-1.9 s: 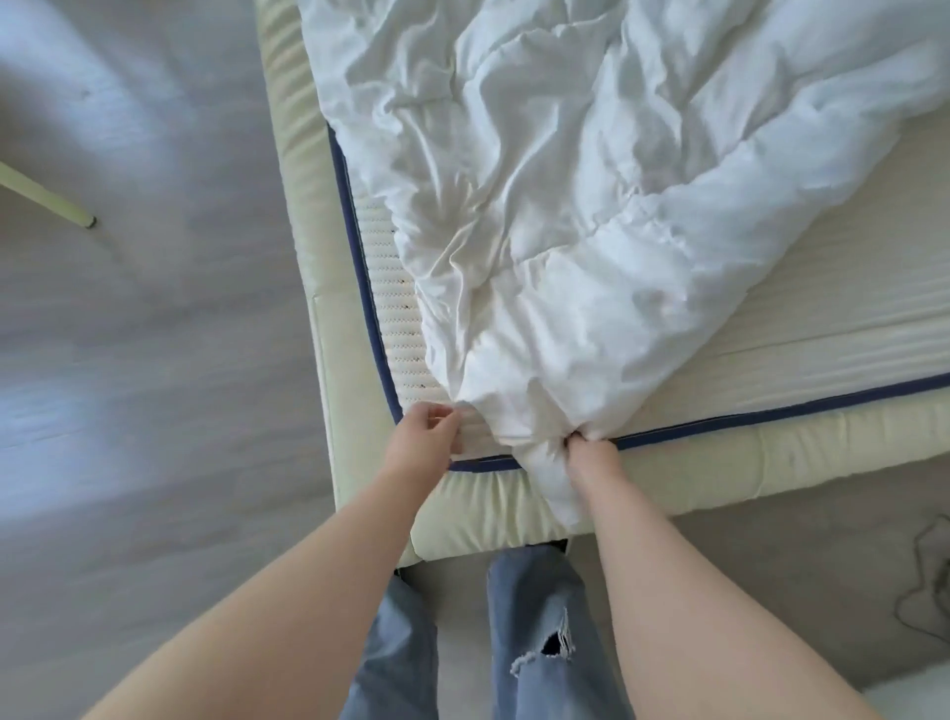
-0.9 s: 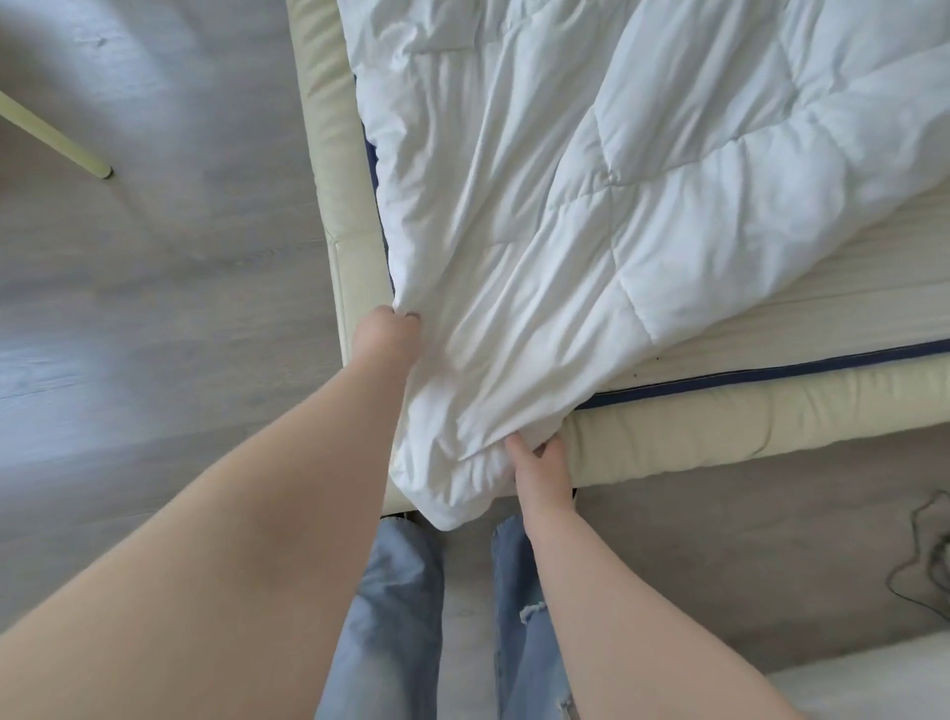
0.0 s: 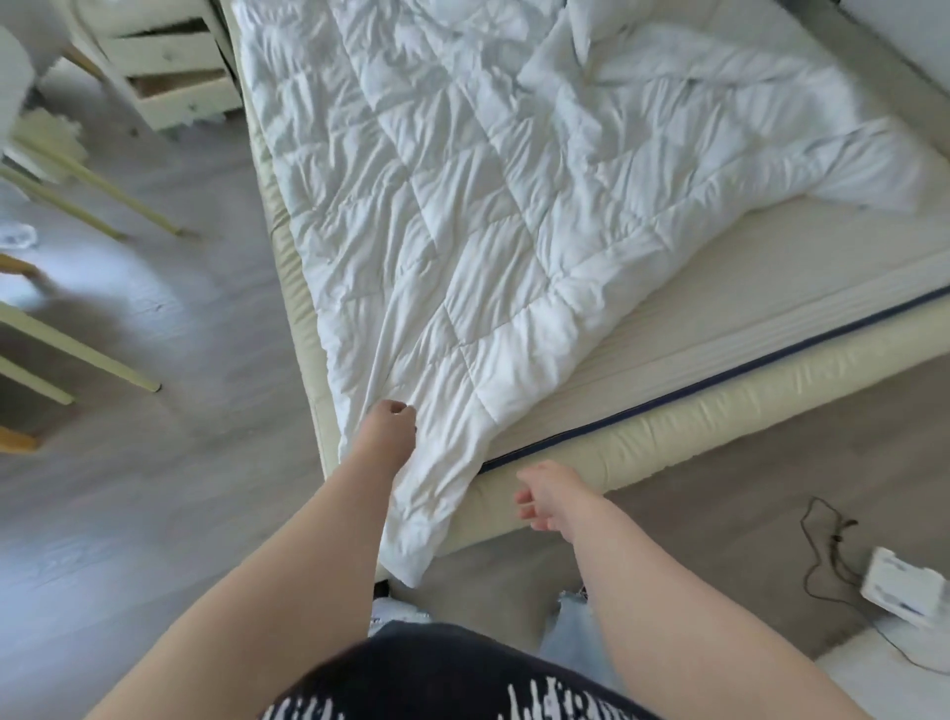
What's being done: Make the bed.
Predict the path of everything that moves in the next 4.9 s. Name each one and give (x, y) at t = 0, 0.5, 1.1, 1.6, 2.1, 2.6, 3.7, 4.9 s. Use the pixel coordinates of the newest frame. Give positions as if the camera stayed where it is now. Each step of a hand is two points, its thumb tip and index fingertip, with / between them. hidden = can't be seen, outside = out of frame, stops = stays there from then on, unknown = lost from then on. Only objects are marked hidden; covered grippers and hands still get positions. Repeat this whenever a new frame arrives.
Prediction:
white quilted duvet: (497, 171) (497, 171) (497, 171) (497, 171) (505, 282) (502, 290) (561, 315) (626, 269)
left hand: (406, 411)/(411, 413) (673, 357)/(690, 361) (787, 289)/(793, 292) (638, 334)/(645, 334) (577, 333)/(567, 328) (580, 304)/(579, 298) (599, 379)/(599, 383) (779, 307)/(713, 289)
right hand: (525, 477)/(520, 480) (801, 363)/(793, 368) (881, 290)/(877, 293) (727, 292)/(714, 293) (671, 251)/(655, 246) (656, 241)/(654, 243) (740, 286)/(727, 309) (793, 237)/(786, 242)

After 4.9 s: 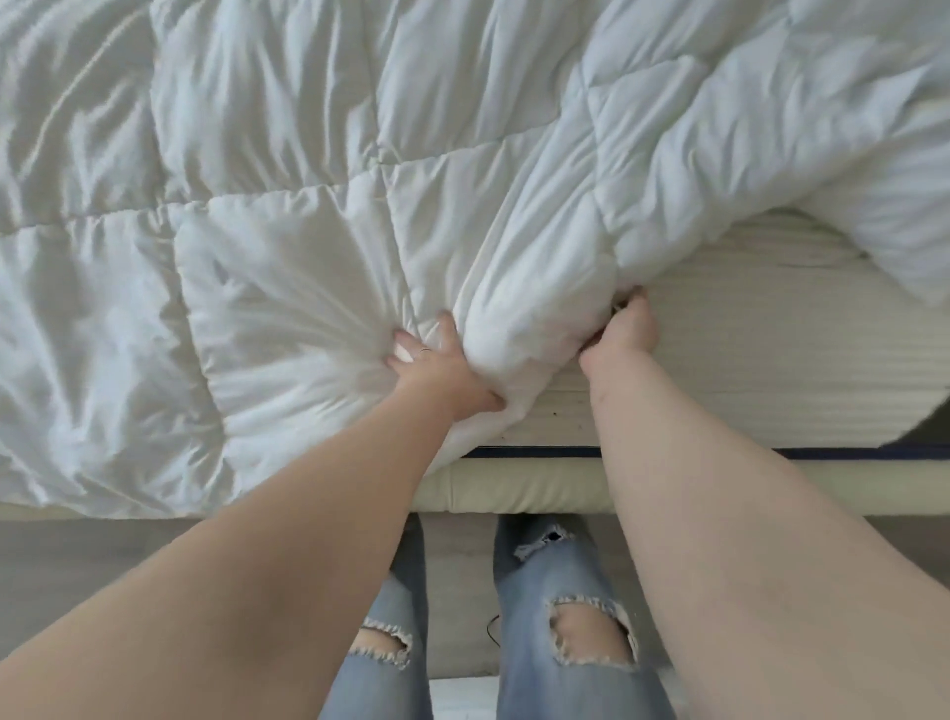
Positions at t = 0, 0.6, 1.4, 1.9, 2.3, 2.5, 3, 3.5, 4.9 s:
white quilted duvet: (386, 193) (669, 181) (763, 252) (826, 214) outside outside outside outside outside
left hand: (509, 400)/(446, 310) (526, 390)/(446, 298) (574, 389)/(581, 361) (597, 462)/(572, 378) (599, 426)/(562, 378) (669, 409)/(604, 390) (839, 397)/(845, 407) (828, 395)/(800, 397) outside
right hand: (625, 278)/(605, 282) (673, 301)/(655, 313) (694, 390)/(676, 411) (864, 322)/(819, 334) outside/(923, 248) outside/(949, 265) outside outside outside

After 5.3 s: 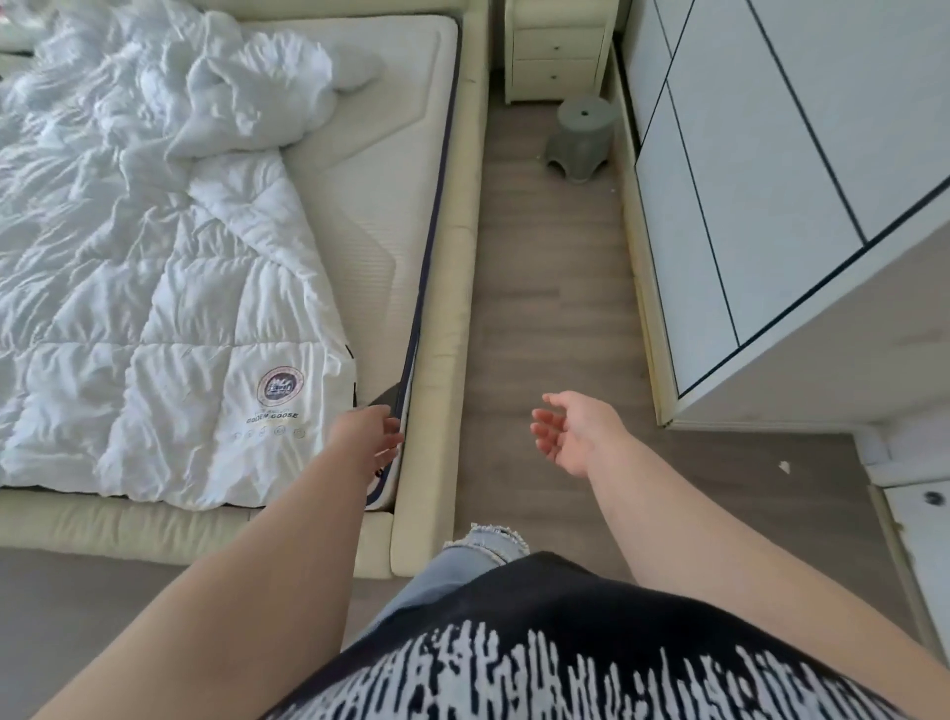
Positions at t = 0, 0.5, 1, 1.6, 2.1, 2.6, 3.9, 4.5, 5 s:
white quilted duvet: (156, 245) (156, 245) (156, 245) (156, 245) (156, 245) (156, 245) (291, 63) outside (335, 2)
left hand: (388, 416)/(391, 415) (424, 263)/(427, 266) (406, 144)/(407, 151) (415, 18)/(418, 24) outside/(390, 2) (372, 2)/(373, 15) (359, 78)/(353, 88) outside/(412, 7) (426, 22)/(414, 17)
right hand: (544, 405)/(540, 404) (555, 239)/(551, 240) (497, 115)/(494, 120) outside outside outside (403, 65)/(402, 64) outside/(405, 9) (425, 3)/(433, 13)

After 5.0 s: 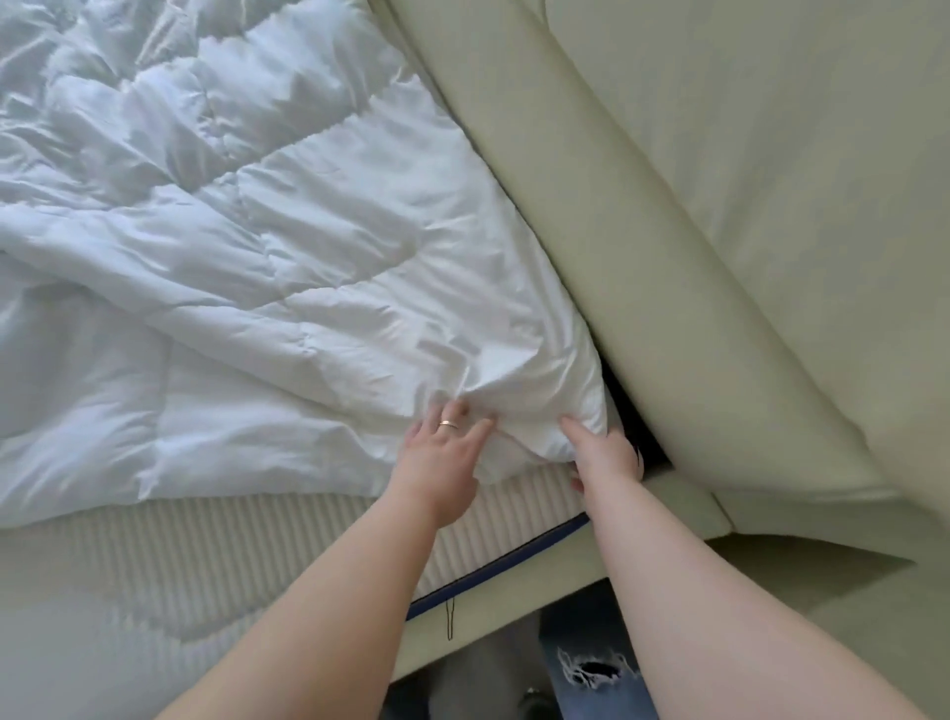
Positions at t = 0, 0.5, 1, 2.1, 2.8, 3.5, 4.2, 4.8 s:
white quilted duvet: (260, 260) (282, 261) (305, 302) (287, 342) (300, 371) (318, 410) (292, 415) (304, 412)
left hand: (471, 475)/(492, 412) (482, 455)/(509, 431) (506, 478)/(531, 472) (188, 493)/(208, 447) (251, 618)/(258, 624) (306, 619)/(325, 606) (313, 649)/(327, 636) (357, 625)/(355, 626)
right hand: (558, 414)/(573, 430) (651, 448)/(644, 469) (666, 461)/(660, 480) (364, 488)/(354, 477) (417, 589)/(413, 588) (512, 519)/(487, 505) (528, 583)/(516, 585) (599, 491)/(554, 440)

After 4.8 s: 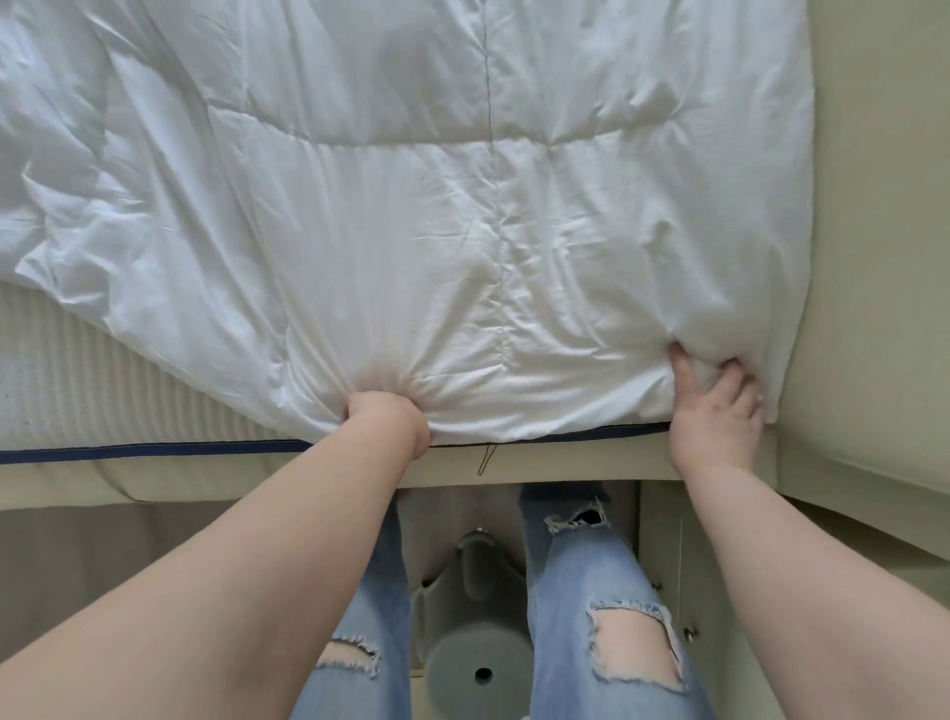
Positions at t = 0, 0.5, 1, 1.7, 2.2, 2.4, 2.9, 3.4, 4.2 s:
white quilted duvet: (430, 200) (433, 194) (214, 139) (217, 159) (199, 156) (146, 157) (96, 191) (106, 198) (84, 193)
left hand: (414, 432)/(401, 431) (421, 430)/(402, 419) (192, 384)/(188, 385) (110, 273)/(117, 243) (87, 252)/(100, 244) (34, 278)/(56, 277) outside/(11, 382) outside outside/(0, 426)
right hand: (698, 411)/(678, 348) (719, 432)/(726, 413) (242, 349)/(270, 311) (267, 368)/(300, 313) (263, 364)/(298, 305) (265, 348)/(285, 307) (138, 371)/(142, 351) (138, 440)/(146, 426) (189, 457)/(209, 442)

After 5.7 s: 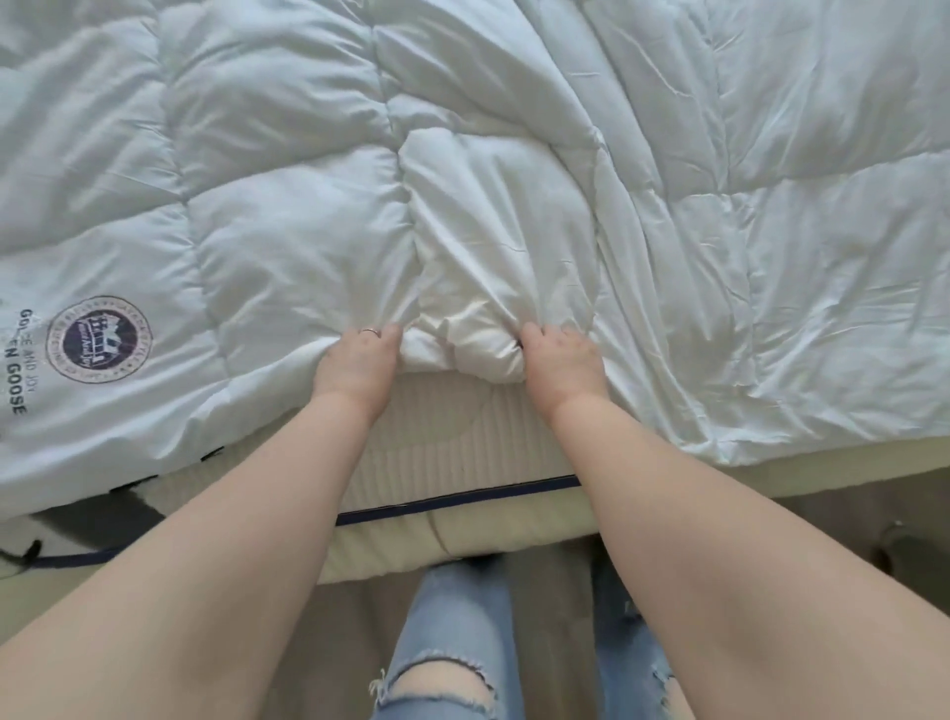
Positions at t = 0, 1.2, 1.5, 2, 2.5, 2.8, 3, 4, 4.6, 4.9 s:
white quilted duvet: (475, 193) (465, 249) (431, 256) (329, 264) (238, 274) (226, 300) (191, 304) (90, 356) (26, 344) (26, 344)
left hand: (366, 358)/(386, 335) (287, 489)/(309, 484) (307, 505)/(317, 487) (216, 470)/(227, 439) (35, 493)/(68, 435) outside/(35, 473) outside/(10, 512) outside outside outside
right hand: (551, 356)/(531, 340) (532, 498)/(502, 480) (521, 503)/(507, 471) (289, 473)/(285, 461) (156, 480)/(146, 432) (120, 486)/(117, 445) (105, 536)/(89, 495) (29, 655)/(48, 633) outside outside

